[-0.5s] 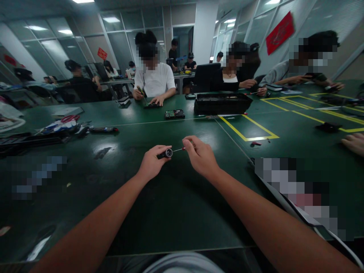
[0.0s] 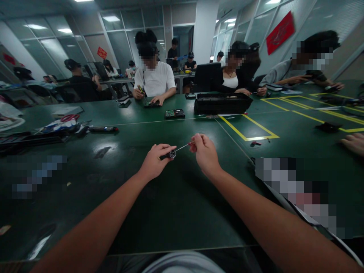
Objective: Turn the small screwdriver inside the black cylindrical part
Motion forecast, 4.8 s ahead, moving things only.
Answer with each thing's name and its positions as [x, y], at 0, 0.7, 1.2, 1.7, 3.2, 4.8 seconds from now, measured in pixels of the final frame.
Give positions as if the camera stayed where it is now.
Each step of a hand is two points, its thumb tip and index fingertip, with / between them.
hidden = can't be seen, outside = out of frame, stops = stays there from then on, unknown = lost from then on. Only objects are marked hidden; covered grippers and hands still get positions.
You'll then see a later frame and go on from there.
right hand: [196, 134]/[192, 140] [190, 136]/[188, 141] [186, 141]/[185, 144] [188, 138]/[183, 140] [190, 138]/[189, 141] [192, 137]/[189, 136]

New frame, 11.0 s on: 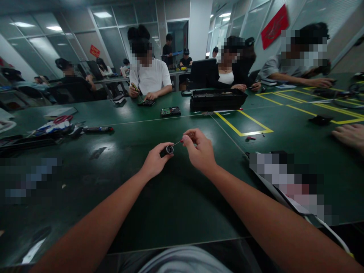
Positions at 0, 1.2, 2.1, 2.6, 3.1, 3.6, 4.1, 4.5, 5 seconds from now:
small red-handled screwdriver: [181, 140] [182, 143] [183, 142] [183, 142] [180, 143] [181, 144] [181, 141] [190, 138] [185, 139]
right hand: [184, 136]/[183, 137] [184, 132]/[193, 148] [185, 131]/[194, 147] [185, 132]/[194, 147] [180, 136]/[188, 146] [183, 137]/[180, 136] [184, 137]/[183, 135] [195, 128]/[193, 135] [187, 131]/[186, 136]

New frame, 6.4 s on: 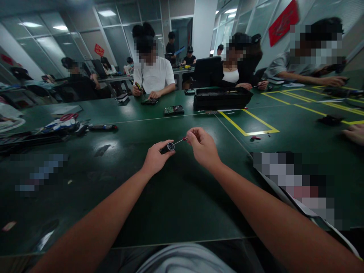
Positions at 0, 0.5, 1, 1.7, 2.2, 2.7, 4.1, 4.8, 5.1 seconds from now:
right hand: [188, 132]/[187, 136] [195, 127]/[193, 133] [187, 132]/[186, 137] [189, 134]/[185, 136] [198, 130]/[196, 137] [195, 127]/[192, 132] [192, 129]/[190, 135] [189, 133]/[185, 134] [189, 132]/[189, 133]

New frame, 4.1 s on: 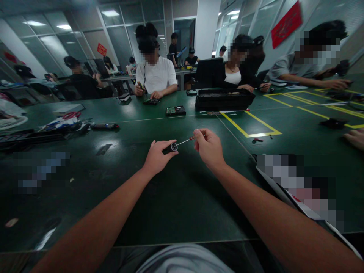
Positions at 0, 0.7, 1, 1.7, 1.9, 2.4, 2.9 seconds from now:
small red-handled screwdriver: [191, 139] [188, 142] [188, 139] [191, 138] [189, 140] [193, 136] [201, 135]
small round metal insert: hidden hidden hidden [174, 147] [174, 148] [191, 153] [191, 153]
left hand: [176, 152]/[177, 141] [175, 152]/[176, 142] [175, 151]/[176, 141] [175, 152]/[176, 141] [175, 153]/[177, 142] [175, 151]/[174, 143] [185, 152]/[184, 148]
right hand: [195, 130]/[193, 136] [191, 134]/[187, 135] [192, 132]/[192, 133] [196, 130]/[194, 134] [194, 132]/[191, 136] [197, 129]/[194, 133] [194, 133]/[194, 125]

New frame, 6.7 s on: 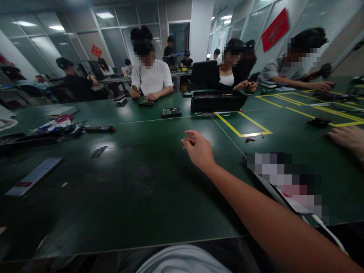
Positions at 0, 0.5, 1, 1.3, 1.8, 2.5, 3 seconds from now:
small red-handled screwdriver: hidden [193, 130] [192, 134] [191, 135] [187, 134] [200, 134] [183, 140]
black cylindrical part: hidden hidden [45, 168] [114, 145] [166, 144] [170, 149] [169, 149]
right hand: [183, 140]/[182, 132] [189, 146]/[184, 131] [187, 144]/[186, 126] [173, 146]/[187, 124] [167, 162]/[180, 126] [192, 130]/[189, 132] [186, 135]/[185, 136]

